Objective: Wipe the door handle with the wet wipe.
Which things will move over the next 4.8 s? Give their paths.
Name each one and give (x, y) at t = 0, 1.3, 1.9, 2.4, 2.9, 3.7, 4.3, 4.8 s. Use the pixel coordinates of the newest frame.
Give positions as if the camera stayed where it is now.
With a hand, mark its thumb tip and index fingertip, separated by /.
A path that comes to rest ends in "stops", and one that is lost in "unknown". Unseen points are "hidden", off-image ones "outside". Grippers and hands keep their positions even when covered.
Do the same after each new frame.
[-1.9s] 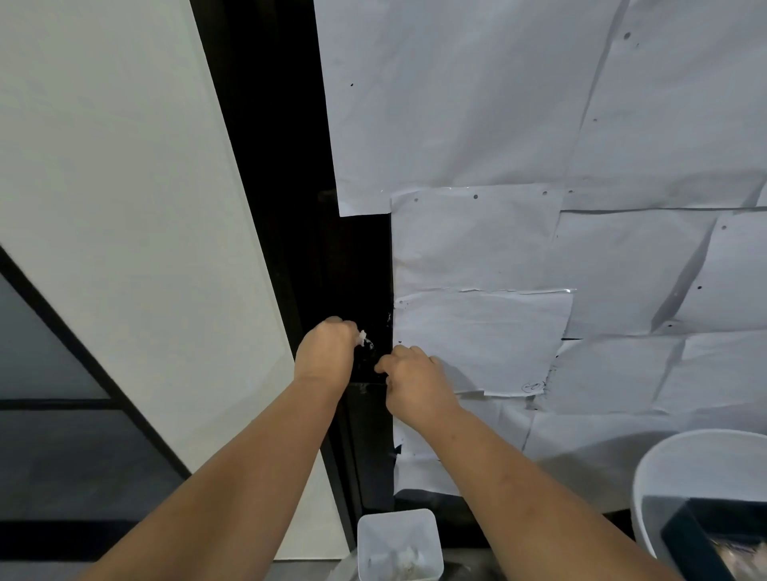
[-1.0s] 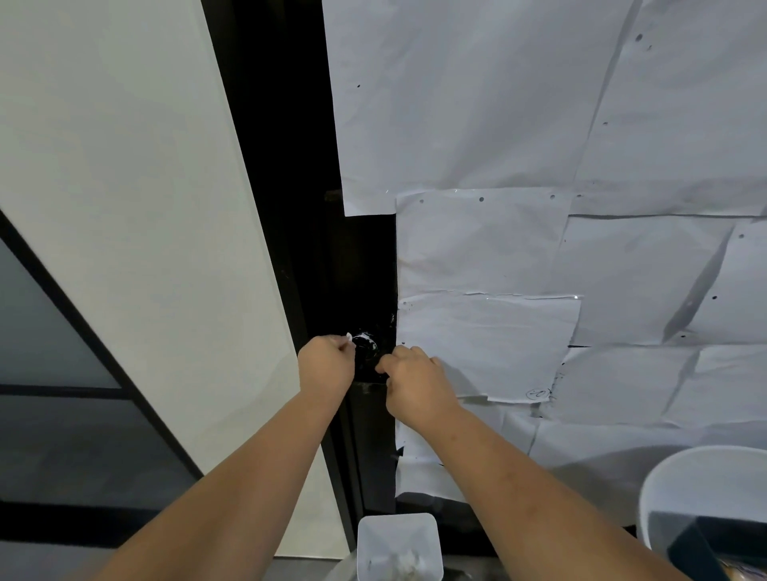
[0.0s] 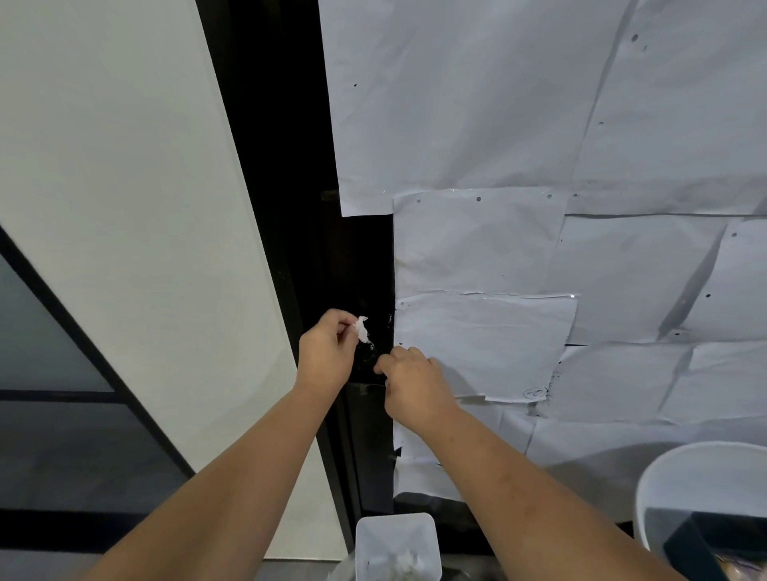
crumpled white wet wipe: (362, 328) (359, 336) (346, 342) (342, 354) (344, 359) (346, 343) (353, 331) (344, 332)
left hand: (352, 326)/(356, 322) (342, 367)/(350, 354) (334, 359)/(339, 337) (344, 369)/(353, 359) (353, 362)/(363, 363) (350, 345)/(350, 346) (346, 340)/(351, 338) (342, 345)/(343, 335)

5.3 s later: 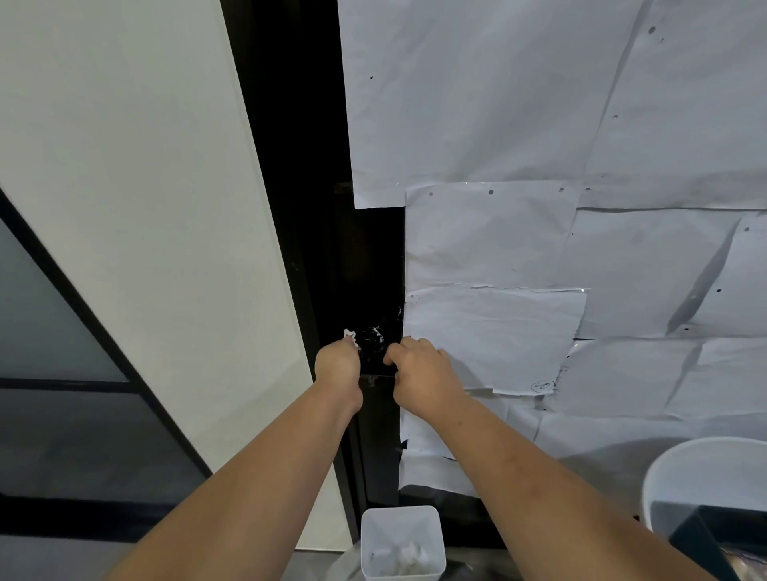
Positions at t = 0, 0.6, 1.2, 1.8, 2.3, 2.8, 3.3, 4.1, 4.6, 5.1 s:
crumpled white wet wipe: (351, 337) (352, 333) (361, 324) (357, 326) (367, 342) (355, 349) (353, 347) (361, 328) (352, 344) (352, 337)
left hand: (355, 345)/(356, 342) (358, 345)/(358, 329) (357, 352)/(364, 337) (348, 335)/(357, 330) (357, 345)/(364, 338) (361, 359)/(371, 353) (356, 353)/(365, 343) (350, 348)/(363, 329) (358, 351)/(370, 343) (356, 343)/(360, 347)

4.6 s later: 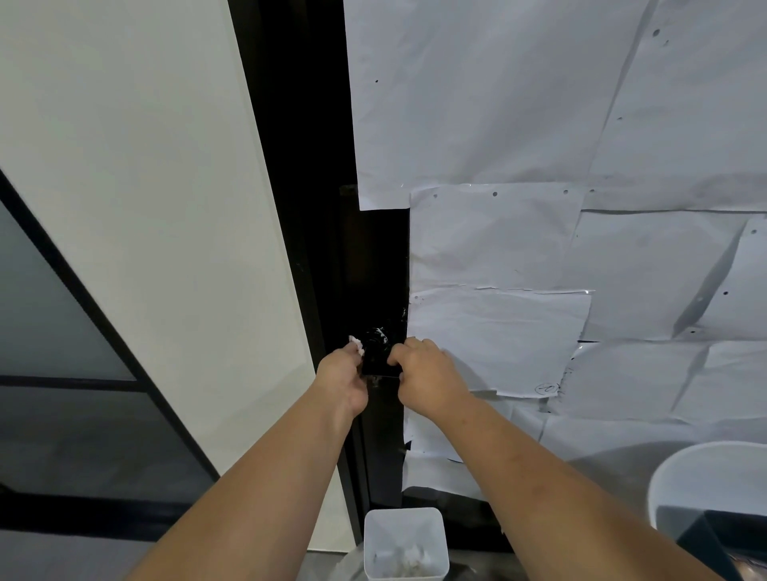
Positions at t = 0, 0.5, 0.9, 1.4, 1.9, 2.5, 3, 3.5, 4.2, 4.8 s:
crumpled white wet wipe: (356, 345) (356, 338) (357, 338) (368, 346) (356, 322) (367, 362) (376, 360) (376, 364) (385, 364) (394, 336)
left hand: (362, 351)/(374, 344) (360, 343)/(364, 348) (356, 339)/(354, 339) (356, 361)/(366, 340) (347, 343)/(352, 319) (353, 364)/(366, 358) (368, 356)/(373, 347) (361, 363)/(375, 350) (373, 368)/(372, 353) (367, 369)/(364, 357)
right hand: (408, 375)/(389, 356) (406, 375)/(389, 356) (409, 376)/(389, 356) (405, 377)/(389, 358) (407, 376)/(389, 357) (407, 367)/(390, 358) (409, 361)/(397, 361) (410, 360)/(401, 360) (402, 359)/(390, 347) (410, 338)/(402, 339)

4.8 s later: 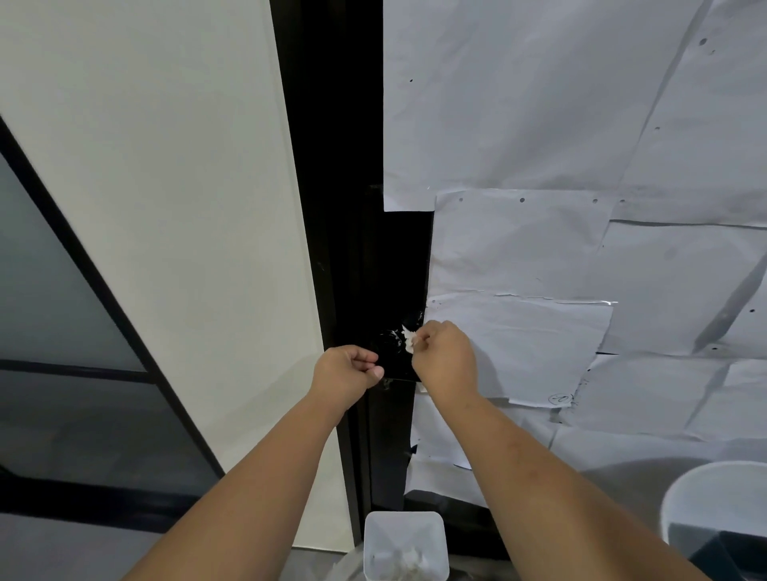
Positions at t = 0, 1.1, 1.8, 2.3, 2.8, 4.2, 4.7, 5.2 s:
crumpled white wet wipe: (409, 339) (396, 347) (398, 345) (395, 341) (390, 337) (383, 331) (392, 353) (394, 353)
left hand: (380, 371)/(377, 358) (379, 370)/(377, 359) (380, 370)/(377, 360) (380, 370)/(377, 360) (378, 371)/(376, 361) (380, 366)/(369, 344) (378, 368)/(377, 351) (381, 367)/(379, 351)
right hand: (425, 342)/(417, 342) (402, 345)/(398, 348) (407, 345)/(402, 341) (411, 348)/(401, 332) (405, 358)/(395, 332) (394, 360)/(385, 326) (407, 353)/(400, 358) (406, 356)/(398, 347)

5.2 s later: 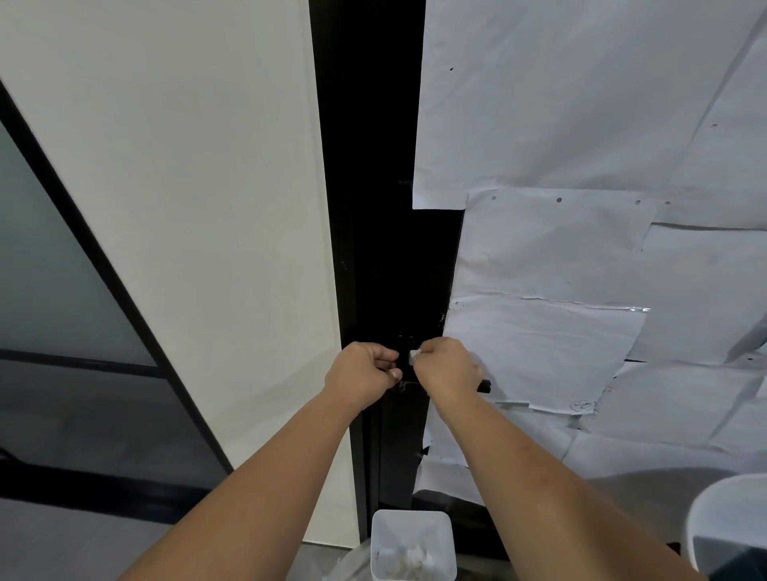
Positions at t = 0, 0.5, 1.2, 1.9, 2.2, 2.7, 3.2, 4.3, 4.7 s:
crumpled white wet wipe: (415, 356) (416, 345) (416, 340) (414, 360) (420, 353) (419, 352) (417, 344) (424, 336) (432, 339)
right hand: (427, 359)/(418, 350) (428, 369)/(419, 331) (428, 378)/(410, 349) (432, 363)/(415, 365) (435, 372)/(423, 369) (427, 371)/(419, 336) (421, 358)/(416, 338) (437, 339)/(430, 335) (446, 336)/(444, 339)

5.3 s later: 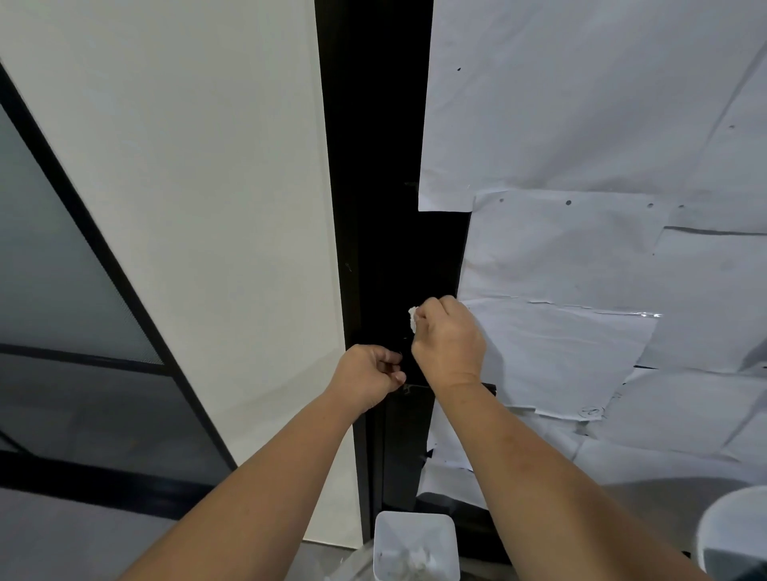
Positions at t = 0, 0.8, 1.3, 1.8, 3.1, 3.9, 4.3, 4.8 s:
crumpled white wet wipe: (413, 319) (420, 355) (416, 326) (421, 360) (433, 336) hidden hidden hidden
right hand: (431, 324)/(425, 325) (428, 353)/(427, 350) (430, 326)/(421, 325) (436, 357)/(429, 353) (450, 342)/(432, 328) (441, 397)/(428, 387) (468, 395)/(456, 391) (454, 397)/(439, 392)

